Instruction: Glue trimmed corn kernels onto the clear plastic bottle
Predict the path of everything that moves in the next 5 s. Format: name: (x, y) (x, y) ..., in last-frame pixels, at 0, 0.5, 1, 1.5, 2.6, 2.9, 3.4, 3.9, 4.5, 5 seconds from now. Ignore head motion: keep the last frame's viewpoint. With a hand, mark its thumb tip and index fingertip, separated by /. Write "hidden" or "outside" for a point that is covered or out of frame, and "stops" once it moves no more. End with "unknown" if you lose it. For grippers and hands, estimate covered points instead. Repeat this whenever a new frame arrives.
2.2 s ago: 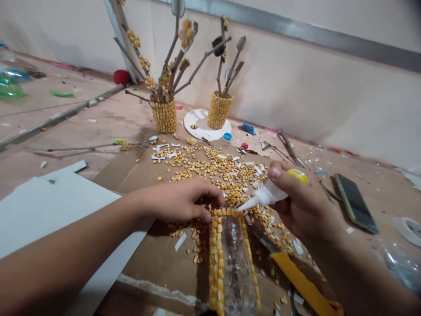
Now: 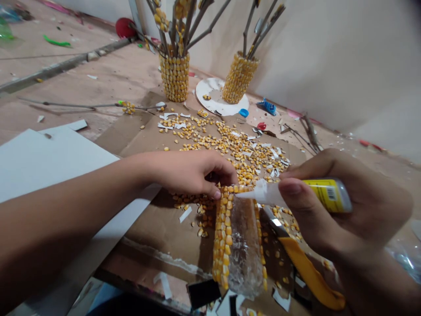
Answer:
white glue bottle with yellow label: (297, 194) (297, 195) (302, 195) (311, 198) (322, 199) (322, 200) (324, 204) (325, 203) stops
right hand: (270, 181)/(286, 188) (269, 184)/(284, 189) (273, 184)/(290, 191) (275, 187)/(300, 198) (283, 191)/(309, 203) (281, 193)/(309, 203) (281, 198)/(312, 208) (275, 199)/(309, 207) (281, 204)/(312, 208) unknown

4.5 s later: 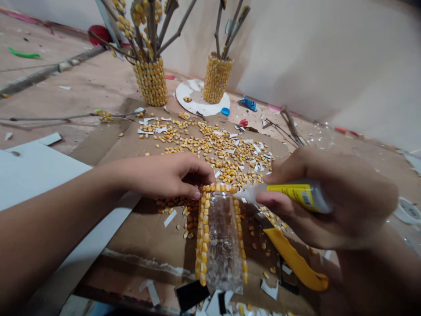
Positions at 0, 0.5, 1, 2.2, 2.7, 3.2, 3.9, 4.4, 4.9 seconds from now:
white glue bottle with yellow label: (286, 196) (287, 197) (288, 198) (313, 201) (341, 206) (290, 204) (286, 166) (293, 157) (299, 169)
left hand: (201, 197)/(207, 198) (201, 196)/(207, 197) (201, 197)/(206, 197) (201, 196)/(206, 197) (200, 196)/(205, 195) (201, 197)/(205, 197) (198, 197)/(205, 196) (190, 187)/(212, 186) (201, 174)/(208, 175)

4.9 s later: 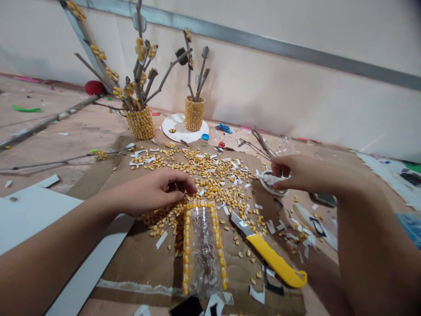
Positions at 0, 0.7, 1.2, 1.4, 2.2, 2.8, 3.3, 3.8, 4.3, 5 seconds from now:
yellow utility knife: (268, 252) (268, 252) (256, 213) (253, 186) (267, 169) (267, 170) (253, 169) (236, 167) (229, 181) (220, 185)
yellow corn kernel: hidden hidden hidden hidden hidden hidden hidden (192, 167) (195, 173) (198, 179)
left hand: (187, 196)/(194, 195) (188, 187)/(192, 189) (185, 181)/(194, 182) (178, 180)/(188, 182) (170, 174)/(175, 177) (166, 169)/(171, 173) (176, 170)/(172, 175) (197, 168)/(191, 168) (203, 169)/(197, 177) (207, 181)/(198, 189)
right hand: (273, 188)/(280, 186) (249, 209)/(241, 208) (260, 211)/(253, 210) (253, 194)/(251, 193) (266, 177)/(255, 174) (265, 177)/(253, 176) unknown

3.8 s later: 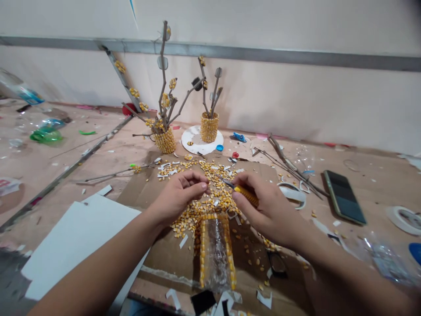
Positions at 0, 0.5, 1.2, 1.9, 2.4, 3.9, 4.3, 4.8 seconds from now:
yellow utility knife: (243, 192) (237, 202) (230, 206) (238, 205) (243, 208) (231, 250) (226, 249) (230, 246)
yellow corn kernel: (208, 185) (210, 194) (212, 199) (214, 200) (221, 209) (216, 231) (211, 228) (212, 227)
left hand: (212, 188)/(206, 185) (216, 193)/(212, 195) (219, 203)/(212, 206) (217, 203)/(212, 207) (198, 220)/(211, 207) (206, 233)/(211, 227) (205, 232)/(211, 225) (205, 231)/(213, 223)
right hand: (235, 195)/(231, 189) (224, 207)/(233, 206) (219, 211)/(231, 214) (225, 205)/(221, 205) (224, 210)/(224, 212) (238, 236)/(218, 239) (224, 237)/(214, 234) (231, 232)/(213, 231)

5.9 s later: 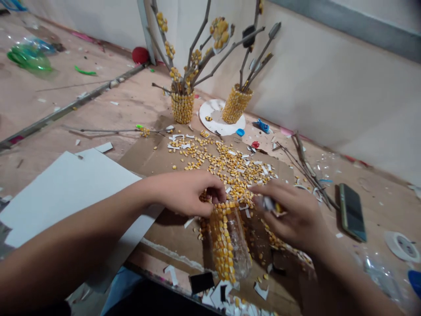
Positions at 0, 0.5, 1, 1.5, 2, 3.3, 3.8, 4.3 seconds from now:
yellow utility knife: (275, 206) (257, 189) (245, 178) (245, 171) (275, 186) (260, 190) (280, 213) (268, 196)
yellow corn kernel: hidden hidden hidden hidden (240, 181) (243, 197) (242, 196) (241, 182)
left hand: (208, 208)/(222, 207) (212, 173)/(216, 175) (209, 165)/(212, 169) (213, 168)/(216, 170) (241, 185)/(242, 183) (252, 205)/(238, 204) (248, 203)/(238, 204) (241, 185)/(238, 188)

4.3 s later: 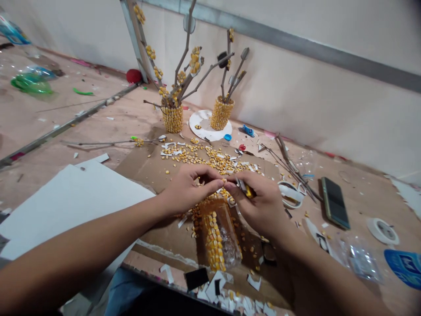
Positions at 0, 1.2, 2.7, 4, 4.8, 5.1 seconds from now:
yellow utility knife: (247, 190) (240, 200) (245, 195) (245, 195) (240, 199) (239, 202)
yellow corn kernel: (224, 180) (221, 205) hidden hidden hidden hidden
yellow corn kernel: hidden hidden hidden (223, 182) (225, 191) (226, 195)
left hand: (224, 182)/(222, 186) (211, 216)/(220, 203) (202, 184)/(215, 180) (224, 182)/(222, 187) (226, 195)/(224, 198) (226, 199)/(224, 202)
right hand: (228, 185)/(227, 186) (227, 204)/(234, 212) (246, 198)/(245, 201) (234, 202)/(239, 198) (222, 205)/(235, 202) (224, 212)/(234, 205)

